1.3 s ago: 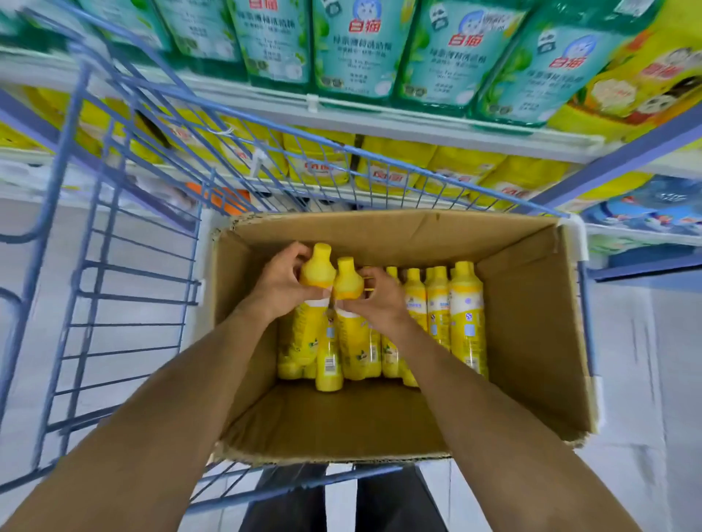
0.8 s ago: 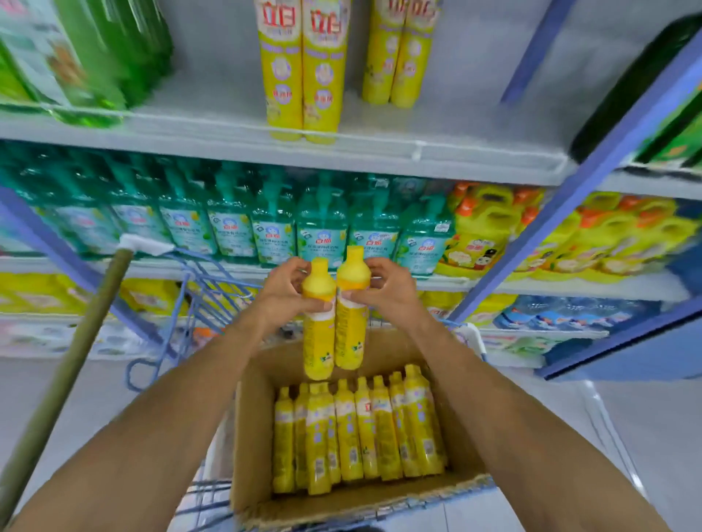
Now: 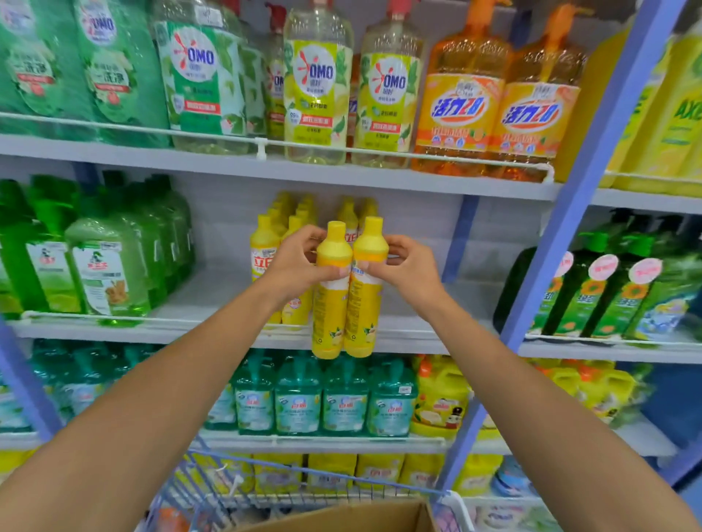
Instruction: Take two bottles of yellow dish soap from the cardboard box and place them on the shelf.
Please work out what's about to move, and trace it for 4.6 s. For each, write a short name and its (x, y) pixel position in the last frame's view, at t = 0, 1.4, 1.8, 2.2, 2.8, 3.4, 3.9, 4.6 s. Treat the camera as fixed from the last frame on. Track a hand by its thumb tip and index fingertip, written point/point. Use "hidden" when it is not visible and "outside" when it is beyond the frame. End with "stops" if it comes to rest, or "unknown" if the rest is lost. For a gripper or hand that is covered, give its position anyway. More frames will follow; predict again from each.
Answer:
yellow dish soap bottle: (331, 291) (351, 272) (352, 272) (351, 272) (350, 272) (349, 269) (348, 263) (347, 254)
yellow dish soap bottle: (365, 287) (378, 275) (379, 276) (377, 275) (376, 274) (374, 273) (374, 267) (371, 255)
left hand: (348, 272)/(334, 241) (354, 299)/(345, 284) (362, 301)/(349, 284) (355, 302)/(344, 288) (358, 298)/(348, 285) (358, 295)/(343, 281) (356, 288)/(345, 280) (352, 284)/(342, 278)
right hand: (364, 264)/(378, 242) (366, 289)/(383, 274) (374, 294)/(382, 279) (369, 299)/(381, 282) (366, 309)/(376, 293) (362, 306)/(374, 294) (360, 300)/(374, 293) (357, 287)/(371, 279)

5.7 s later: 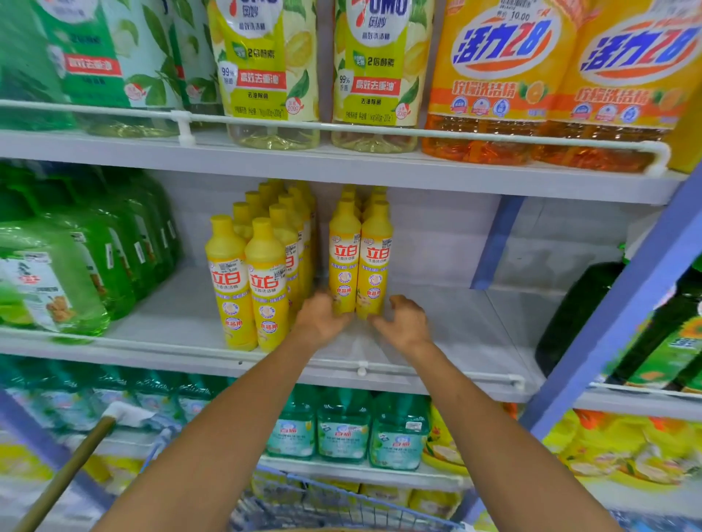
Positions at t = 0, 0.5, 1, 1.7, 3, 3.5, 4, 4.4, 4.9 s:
yellow dish soap bottle: hidden hidden outside outside outside outside outside outside (277, 379)
yellow dish soap bottle: hidden hidden outside outside outside outside outside outside (330, 397)
left hand: (359, 313)/(345, 305) (311, 423)/(300, 360) outside/(224, 514) outside outside outside outside (251, 504)/(249, 450) (309, 332)/(297, 290)
right hand: (368, 317)/(387, 309) (337, 408)/(369, 359) outside/(271, 510) outside outside outside outside (282, 506)/(309, 448) (342, 334)/(359, 291)

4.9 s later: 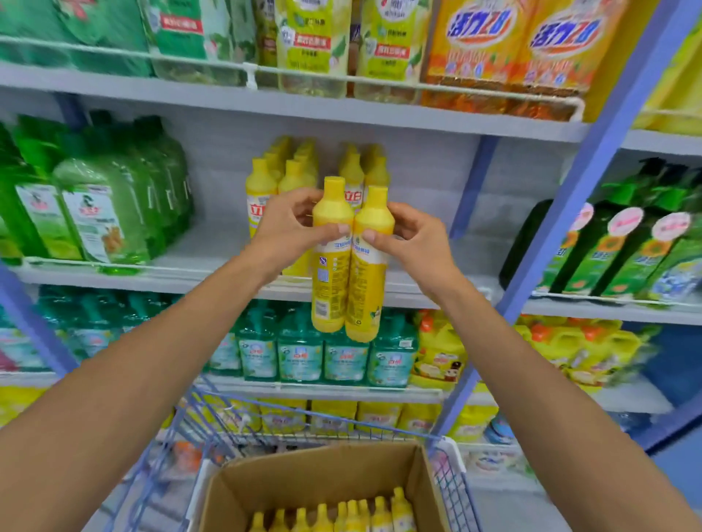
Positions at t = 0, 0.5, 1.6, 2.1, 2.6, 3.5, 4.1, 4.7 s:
yellow dish soap bottle: (331, 255) (354, 210) (351, 229) (350, 229) (348, 228) (349, 225) stops
yellow dish soap bottle: (369, 264) (385, 216) (379, 230) (379, 230) (376, 228) stops
left hand: (349, 228)/(338, 201) (370, 191)/(358, 168) (361, 262)/(346, 239) (356, 263)/(348, 239) (361, 260)/(343, 236) (360, 257)/(340, 244) stops
right hand: (369, 234)/(378, 208) (383, 196)/(393, 173) (371, 243)/(384, 223) (373, 251)/(380, 231) (364, 246)/(380, 230) stops

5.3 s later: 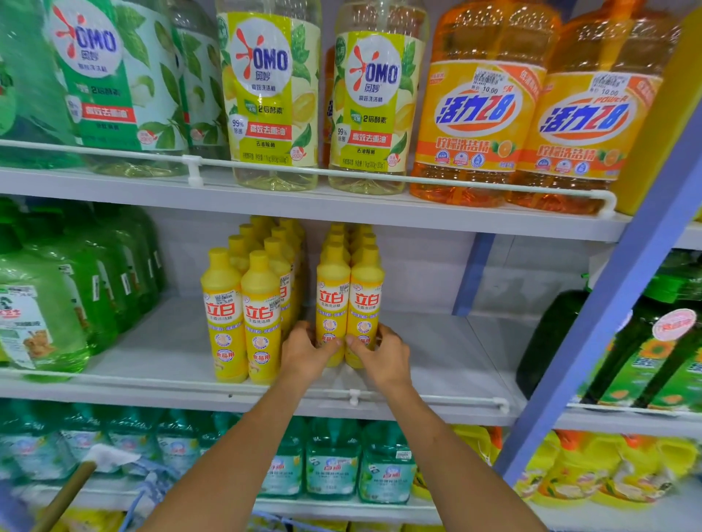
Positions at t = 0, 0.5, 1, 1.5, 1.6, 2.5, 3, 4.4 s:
left hand: (343, 340)/(321, 331) (331, 422)/(314, 370) outside outside outside outside outside outside/(264, 491)
right hand: (347, 337)/(362, 332) (354, 409)/(371, 374) outside/(278, 524) outside outside outside outside outside/(307, 505)

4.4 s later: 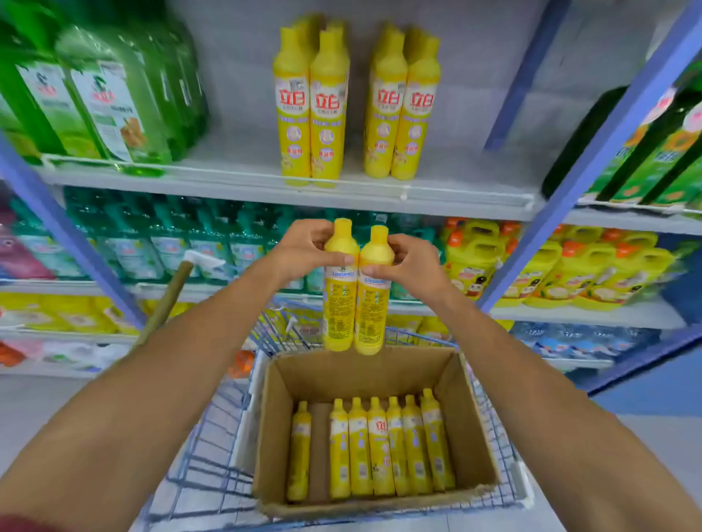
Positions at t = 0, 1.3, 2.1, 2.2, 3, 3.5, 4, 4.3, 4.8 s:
yellow dish soap bottle: (340, 285) (400, 99) (395, 114) (397, 114) (394, 118) (393, 117) (390, 118) stops
yellow dish soap bottle: (373, 291) (430, 107) (427, 119) (427, 119) (426, 118) (426, 118) (423, 121) stops
left hand: (346, 265)/(344, 244) (408, 88)/(397, 65) (400, 147)/(384, 129) (403, 147)/(384, 132) (394, 168)/(381, 144) (402, 166)/(383, 150) (397, 169)/(378, 150) (394, 167)/(374, 150) (392, 166)/(374, 149)
right hand: (363, 274)/(376, 254) (414, 94)/(428, 75) (410, 142)/(424, 126) (408, 139)/(426, 126) (411, 148)/(429, 128) (406, 154)/(425, 144) (402, 163)/(421, 147) (400, 165)/(419, 150) (399, 164)/(414, 152)

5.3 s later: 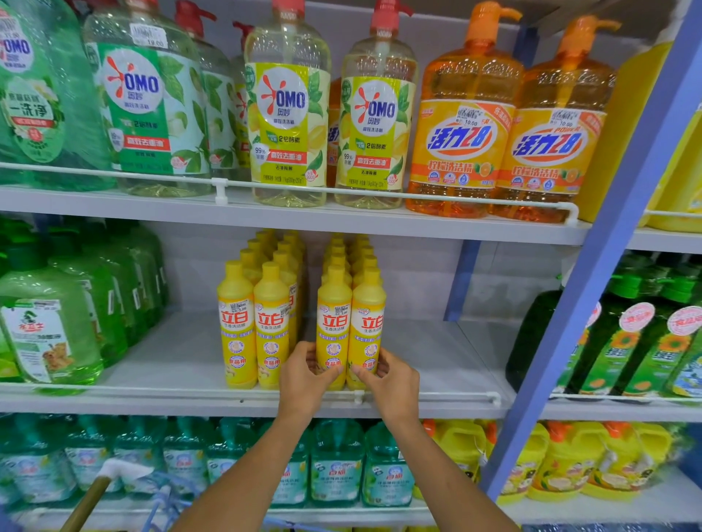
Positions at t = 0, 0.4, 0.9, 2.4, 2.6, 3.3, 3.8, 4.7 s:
left hand: (344, 368)/(325, 352) (342, 370)/(321, 353) (329, 448)/(310, 397) outside outside outside outside (324, 469)/(321, 420)
right hand: (350, 368)/(363, 354) (352, 365)/(367, 356) (370, 444)/(385, 392) outside outside outside outside (357, 436)/(377, 452)

